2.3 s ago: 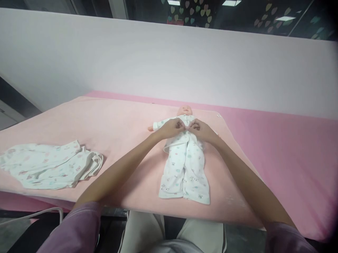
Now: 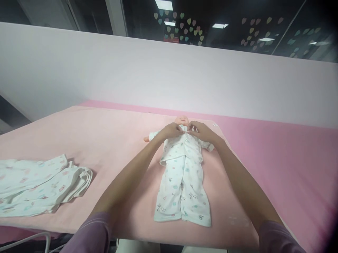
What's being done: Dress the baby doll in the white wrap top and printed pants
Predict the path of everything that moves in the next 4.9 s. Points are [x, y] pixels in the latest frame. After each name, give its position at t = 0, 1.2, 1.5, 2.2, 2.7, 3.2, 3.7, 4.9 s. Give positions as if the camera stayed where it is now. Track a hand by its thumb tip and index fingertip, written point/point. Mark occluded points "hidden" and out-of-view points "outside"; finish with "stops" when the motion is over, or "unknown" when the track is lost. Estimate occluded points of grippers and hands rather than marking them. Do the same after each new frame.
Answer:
left hand: [185, 133]/[179, 134] [185, 132]/[178, 136] [185, 132]/[178, 135] [184, 130]/[179, 134] [182, 124]/[183, 125] [183, 123]/[184, 126] [184, 126]/[184, 127] [151, 133]/[152, 132]
right hand: [188, 132]/[188, 131] [185, 132]/[185, 128] [186, 133]/[187, 129] [187, 130]/[188, 134] [185, 124]/[186, 125] [184, 124]/[185, 124] [185, 126]/[184, 125] [213, 139]/[210, 139]

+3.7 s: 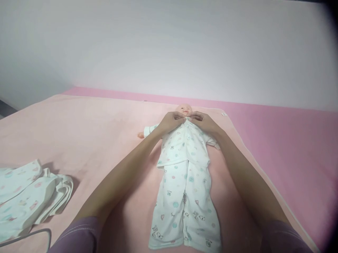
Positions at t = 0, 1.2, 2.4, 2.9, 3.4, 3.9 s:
white printed baby pants: [185, 205] [185, 205] [185, 205] [185, 205] [189, 205] [189, 199]
left hand: [187, 120]/[186, 120] [146, 128]/[148, 126] [162, 170]/[159, 167] [155, 222]/[151, 204] outside/[159, 246] outside
right hand: [188, 119]/[187, 118] [223, 134]/[219, 133] [209, 168]/[215, 169] [219, 191]/[219, 196] [189, 251]/[182, 249] outside/[225, 250]

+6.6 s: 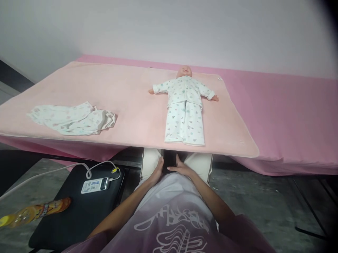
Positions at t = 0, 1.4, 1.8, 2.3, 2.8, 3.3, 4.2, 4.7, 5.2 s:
right hand: [168, 168]/[170, 151] [169, 171]/[169, 154] [172, 166]/[169, 155] [172, 164]/[170, 152] [172, 165]/[171, 152] [171, 167]/[171, 151] [169, 167]/[170, 151] [170, 165]/[170, 152] [170, 161]/[169, 153]

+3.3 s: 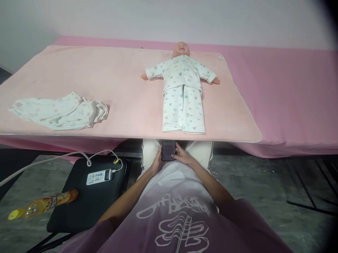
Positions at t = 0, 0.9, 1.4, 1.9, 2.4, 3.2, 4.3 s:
left hand: [161, 147]/[165, 142] [161, 147]/[165, 142] [167, 150]/[164, 141] [163, 147]/[165, 142] [168, 154]/[165, 143] [168, 155]/[164, 143] [163, 148]/[165, 142]

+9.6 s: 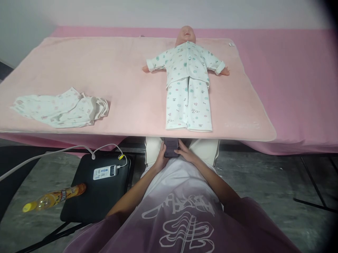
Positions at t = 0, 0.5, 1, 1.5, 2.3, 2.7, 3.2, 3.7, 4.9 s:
black smartphone: [171, 147] [171, 147] [171, 147] [171, 147] [171, 147] [171, 148] [171, 147] [170, 147] [96, 194]
left hand: [165, 144]/[167, 138] [164, 143]/[168, 138] [164, 144]/[168, 138] [164, 144]/[168, 138] [163, 144]/[168, 138] [163, 144]/[167, 137] [163, 144]/[167, 137] [163, 145]/[164, 137] [109, 188]/[106, 190]
right hand: [174, 150]/[173, 136] [174, 152]/[173, 136] [174, 152]/[173, 137] [172, 151]/[172, 136] [173, 155]/[172, 138] [171, 159]/[171, 137] [169, 158]/[171, 136] [169, 148]/[169, 136] [177, 162]/[174, 164]

